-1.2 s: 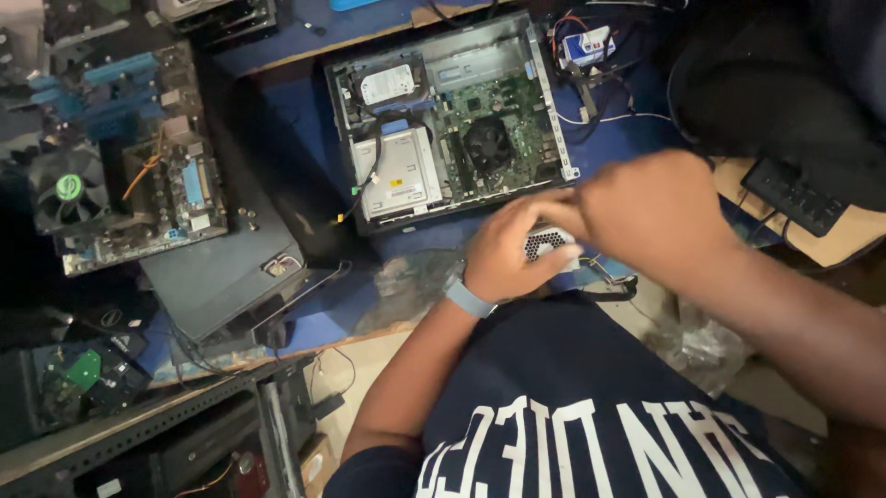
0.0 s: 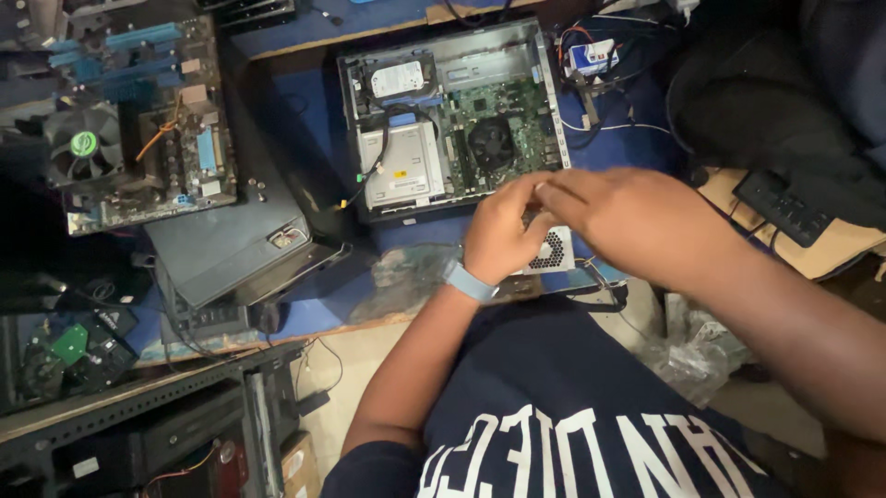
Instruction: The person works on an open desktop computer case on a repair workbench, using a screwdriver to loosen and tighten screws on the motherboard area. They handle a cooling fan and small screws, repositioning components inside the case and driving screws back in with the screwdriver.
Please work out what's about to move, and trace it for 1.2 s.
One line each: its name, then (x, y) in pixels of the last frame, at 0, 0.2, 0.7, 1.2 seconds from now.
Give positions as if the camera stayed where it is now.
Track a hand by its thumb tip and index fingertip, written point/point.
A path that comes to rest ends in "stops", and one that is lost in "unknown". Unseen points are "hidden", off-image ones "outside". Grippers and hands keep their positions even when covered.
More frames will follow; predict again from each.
left hand: (555, 215)/(554, 181) (565, 226)/(563, 186) (560, 226)/(559, 194) (570, 230)/(574, 197)
right hand: (571, 222)/(561, 192) (553, 210)/(592, 189) (553, 210)/(585, 192) (556, 206)/(603, 201)

